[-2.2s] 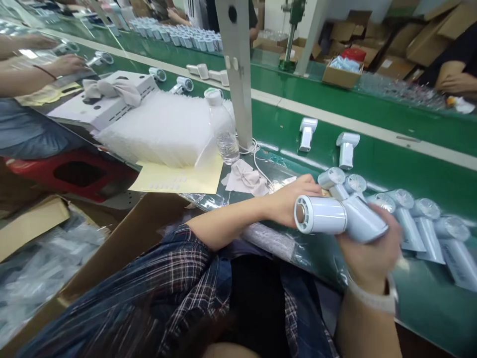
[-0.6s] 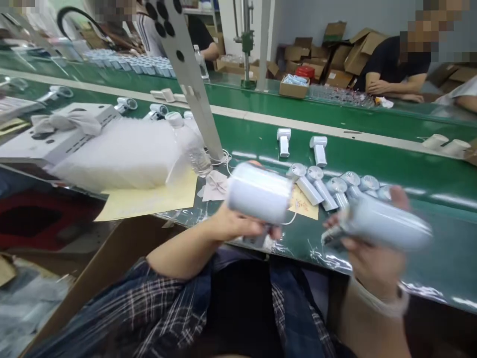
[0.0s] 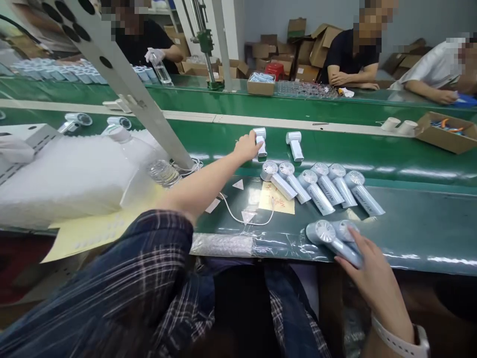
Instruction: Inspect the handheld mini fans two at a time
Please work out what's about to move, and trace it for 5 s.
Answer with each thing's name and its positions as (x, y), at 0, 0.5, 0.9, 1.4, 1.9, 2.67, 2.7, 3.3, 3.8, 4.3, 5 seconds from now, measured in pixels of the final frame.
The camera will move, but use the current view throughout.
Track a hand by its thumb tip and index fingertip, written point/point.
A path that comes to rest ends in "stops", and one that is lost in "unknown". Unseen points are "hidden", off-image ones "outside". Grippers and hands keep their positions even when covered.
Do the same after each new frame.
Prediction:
light blue mini fan: (332, 243) (347, 225) stops
light blue mini fan: (350, 234) (384, 227) (384, 227) hidden hidden hidden hidden hidden hidden hidden hidden
light blue mini fan: (260, 142) (285, 138) (287, 137) (218, 166) (170, 169) (190, 171) (188, 168) (232, 182) (228, 184) (231, 190) (229, 193)
light blue mini fan: (295, 145) (297, 149) (297, 137) (227, 164) (226, 169) (221, 176) (219, 174) (249, 173) (251, 172) (253, 175) (255, 175)
white charging cable: (246, 222) (259, 221) (256, 223) (203, 230) (184, 237) (213, 239) (217, 241) (237, 226) stops
left hand: (264, 147)/(260, 141) (299, 148)/(288, 144) (302, 143)/(297, 141) (205, 149)/(235, 163) (184, 174)/(225, 185) (180, 176)/(229, 180) (180, 174)/(227, 177) (238, 198)/(244, 181) (241, 201)/(245, 183) (242, 203)/(246, 184) (244, 194)/(248, 183)
right hand: (340, 249)/(347, 227) (268, 214)/(267, 215) (270, 213)/(269, 214) (240, 215)/(240, 217) (228, 213)/(228, 226) (237, 216)/(234, 227) (239, 216)/(237, 226) (274, 198)/(276, 192) (265, 204)/(271, 195) (265, 210)/(271, 199) (271, 206)/(269, 199)

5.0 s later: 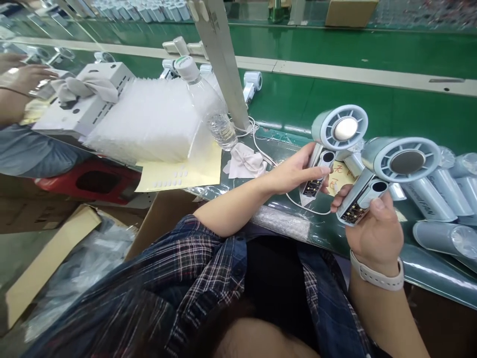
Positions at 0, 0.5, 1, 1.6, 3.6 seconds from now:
light blue mini fan: (384, 174) (384, 175) (386, 183) (377, 179) (403, 212)
light blue mini fan: (333, 146) (330, 146) (347, 157) (332, 161) (344, 186)
left hand: (339, 173)/(329, 156) (334, 169)/(324, 154) (332, 175)/(324, 161) (336, 182)/(335, 176) (336, 200)/(343, 182)
right hand: (366, 196)/(357, 185) (369, 193)/(361, 185) (392, 191)/(363, 182) (371, 191)/(356, 175) (347, 209)/(396, 185)

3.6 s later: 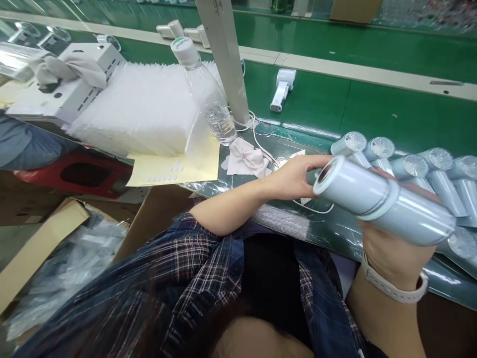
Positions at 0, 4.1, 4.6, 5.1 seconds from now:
light blue mini fan: (410, 214) (393, 216) (423, 230) (471, 252)
light blue mini fan: (349, 186) (368, 215) (410, 226) (410, 226)
white charging cable: (313, 210) (313, 210) (313, 210) (301, 201)
right hand: (351, 209)/(403, 186) (372, 234)/(404, 210) unknown

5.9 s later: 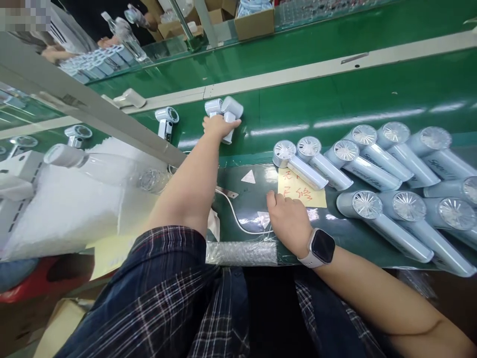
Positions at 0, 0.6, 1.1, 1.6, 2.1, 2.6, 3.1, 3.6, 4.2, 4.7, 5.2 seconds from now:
light blue mini fan: (211, 119) (231, 111) (220, 161) (210, 166) (222, 169) (307, 158) (295, 163) (294, 167) (298, 172) (295, 172) (292, 174)
light blue mini fan: (222, 120) (216, 115) (209, 177) (198, 179) (216, 190) (232, 177) (246, 165) (254, 168) (255, 170) (261, 168) (260, 171)
white charging cable: (246, 231) (241, 249) (194, 268) (194, 269) (201, 272) (223, 248) stops
right hand: (277, 206)/(270, 197) (263, 213)/(261, 211) (229, 229)/(239, 236) (232, 236)/(244, 243) (242, 222)/(250, 236) (265, 201)/(274, 178) (269, 206)/(272, 189) (273, 204)/(273, 187) (275, 199)/(275, 191) (277, 197)/(274, 191) (285, 186)/(275, 187)

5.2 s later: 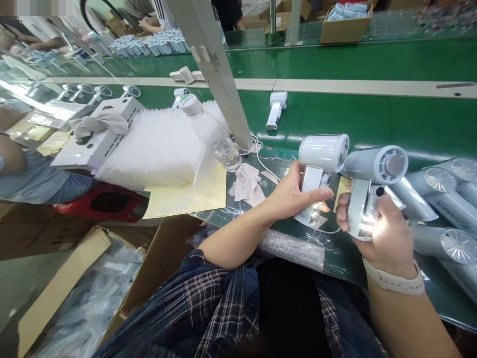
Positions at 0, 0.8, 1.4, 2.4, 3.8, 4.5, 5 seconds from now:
light blue mini fan: (373, 183) (379, 190) (393, 192) (400, 237) (388, 175) hidden hidden
light blue mini fan: (328, 171) (327, 175) (338, 177) (334, 215) (92, 213) (211, 227) (203, 192)
clear plastic water bottle: (213, 134) (213, 134) (213, 134) (213, 134) (213, 134) (211, 135) (260, 261)
right hand: (378, 192)/(352, 190) (383, 193)/(353, 185) (406, 194)/(376, 185) (347, 241)/(376, 208) (339, 191)/(358, 172) (200, 149)/(223, 116) (271, 217)/(255, 237)

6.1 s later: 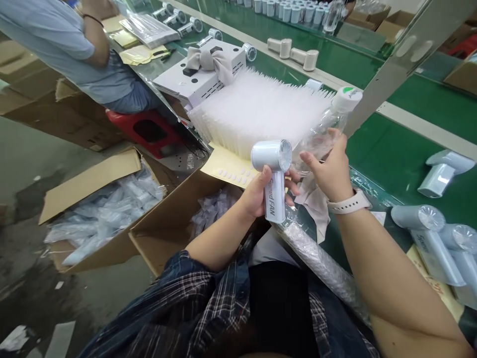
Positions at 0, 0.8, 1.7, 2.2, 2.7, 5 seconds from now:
light blue mini fan: (272, 174) (339, 230) (303, 205) (309, 220) (313, 223) hidden
small white wiping cloth: (315, 206) (363, 240) (332, 213) (330, 223) hidden hidden
left hand: (265, 167)/(290, 177) (351, 240)/(344, 228) (297, 202)/(303, 208) (316, 220)/(319, 215) (318, 224)/(319, 224) (356, 120)/(350, 106)
right hand: (299, 151)/(325, 131) (364, 226)/(365, 227) (337, 208)/(337, 207) (317, 212)/(315, 185) unknown

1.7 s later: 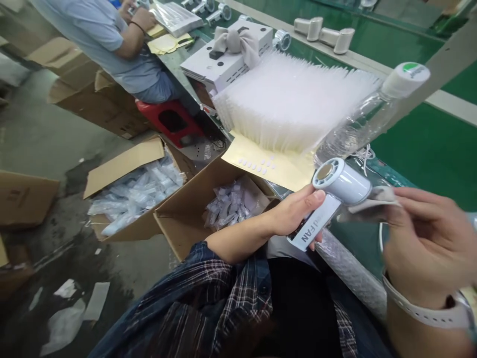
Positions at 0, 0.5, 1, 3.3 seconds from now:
light blue mini fan: (332, 197) (336, 214) (340, 217) hidden
small white wiping cloth: (370, 207) (367, 218) hidden hidden
left hand: (328, 192)/(329, 201) (349, 213)/(345, 211) (351, 218)/(345, 220) (396, 107)/(389, 91)
right hand: (373, 203)/(373, 202) (348, 205)/(346, 177) unknown

